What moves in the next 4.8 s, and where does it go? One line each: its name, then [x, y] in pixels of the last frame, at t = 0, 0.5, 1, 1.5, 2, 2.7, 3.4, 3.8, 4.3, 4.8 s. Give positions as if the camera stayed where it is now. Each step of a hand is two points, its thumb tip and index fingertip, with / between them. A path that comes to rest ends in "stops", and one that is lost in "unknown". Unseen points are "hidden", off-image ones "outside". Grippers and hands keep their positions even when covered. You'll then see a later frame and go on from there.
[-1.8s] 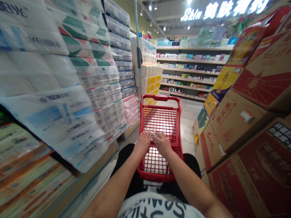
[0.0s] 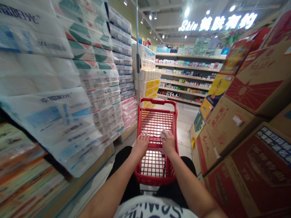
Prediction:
crumpled white wipe: [163, 134] [149, 127] [150, 129] [164, 131] [165, 132] [161, 135] [159, 134] [161, 133] [161, 133] [157, 134]
right hand: [165, 138]/[160, 131] [148, 130]/[147, 124] [155, 134]/[149, 130] [168, 138]/[162, 132] [168, 138]/[163, 135] [164, 139]/[160, 139] [163, 140]/[159, 138] [164, 140]/[159, 137] [164, 139]/[159, 138] [161, 142]/[155, 138]

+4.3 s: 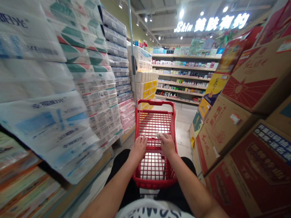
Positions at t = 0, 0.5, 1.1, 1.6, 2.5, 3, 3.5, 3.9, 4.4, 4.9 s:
crumpled white wipe: [159, 135] [156, 136] [154, 137] [158, 134] [158, 133] [151, 139] [156, 136] [154, 136] [158, 134] [158, 135]
right hand: [163, 141]/[158, 140] [160, 144]/[153, 140] [160, 144]/[152, 141] [162, 142]/[155, 138] [162, 142]/[155, 137] [158, 145]/[150, 143] [160, 143]/[154, 139] [159, 143]/[153, 140] [161, 141]/[156, 138] [162, 142]/[155, 138]

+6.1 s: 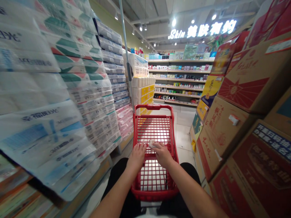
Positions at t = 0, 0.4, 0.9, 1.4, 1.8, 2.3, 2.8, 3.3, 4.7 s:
red shopping cart: [154, 148] [154, 148] [156, 143] [155, 142] [154, 143] [155, 144] [158, 145] stops
crumpled white wipe: [151, 144] [154, 142] [163, 141] [161, 140] [158, 143] [160, 136] [153, 137] [159, 131] [153, 137]
left hand: [140, 154]/[146, 145] [139, 153]/[146, 144] [141, 148]/[148, 139] [139, 145]/[147, 138] [137, 143]/[146, 138] [140, 146]/[148, 139] [141, 149]/[149, 140] [141, 149]/[150, 140] [144, 150]/[150, 141]
right hand: [158, 151]/[150, 148] [161, 150]/[153, 148] [169, 145]/[164, 146] [166, 145]/[160, 145] [162, 148]/[157, 147] [164, 142]/[158, 138] [159, 142]/[152, 139] [161, 138]/[156, 132] [155, 145]/[150, 140]

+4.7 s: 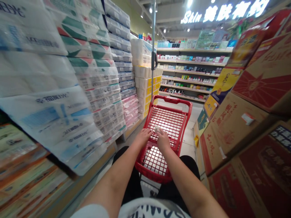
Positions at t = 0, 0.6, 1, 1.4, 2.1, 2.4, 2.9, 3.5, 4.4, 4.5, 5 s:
crumpled white wipe: [157, 129] [157, 129] [161, 129] [159, 132] [154, 130] [155, 132] [162, 130] [167, 131] [164, 131] [164, 131] [156, 132]
right hand: [158, 137]/[154, 132] [159, 137]/[154, 132] [163, 137]/[158, 133] [161, 140]/[156, 136] [158, 138]/[152, 135] [161, 139]/[155, 136] [165, 138]/[159, 134] [169, 139]/[164, 134] [168, 140]/[162, 134] [167, 140]/[161, 135] [159, 142]/[153, 136]

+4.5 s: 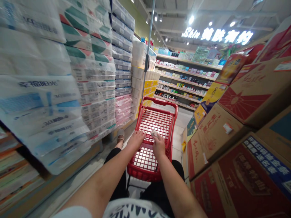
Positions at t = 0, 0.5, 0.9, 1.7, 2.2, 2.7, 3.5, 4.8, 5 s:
crumpled white wipe: [154, 133] [146, 134] [145, 134] [148, 131] [149, 134] [153, 133] [154, 131] [155, 131] [157, 131]
right hand: [156, 143]/[151, 137] [148, 143]/[143, 137] [146, 144]/[142, 140] [148, 142]/[145, 135] [151, 141]/[147, 135] [152, 141]/[151, 133] [152, 141]/[151, 132] [154, 140]/[152, 134] [157, 138]/[156, 133]

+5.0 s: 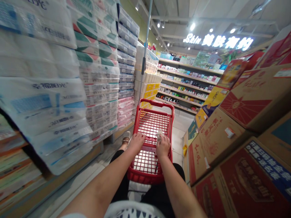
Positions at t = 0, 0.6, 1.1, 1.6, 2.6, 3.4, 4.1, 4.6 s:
crumpled white wipe: [159, 134] [158, 135] [155, 139] [159, 136] [160, 137] [156, 140] [157, 137] [149, 138]
right hand: [159, 141]/[158, 135] [157, 142]/[155, 138] [154, 143]/[155, 142] [158, 140]/[157, 136] [157, 141]/[162, 134] [155, 141]/[155, 136] [160, 143]/[157, 136] [154, 144]/[147, 138]

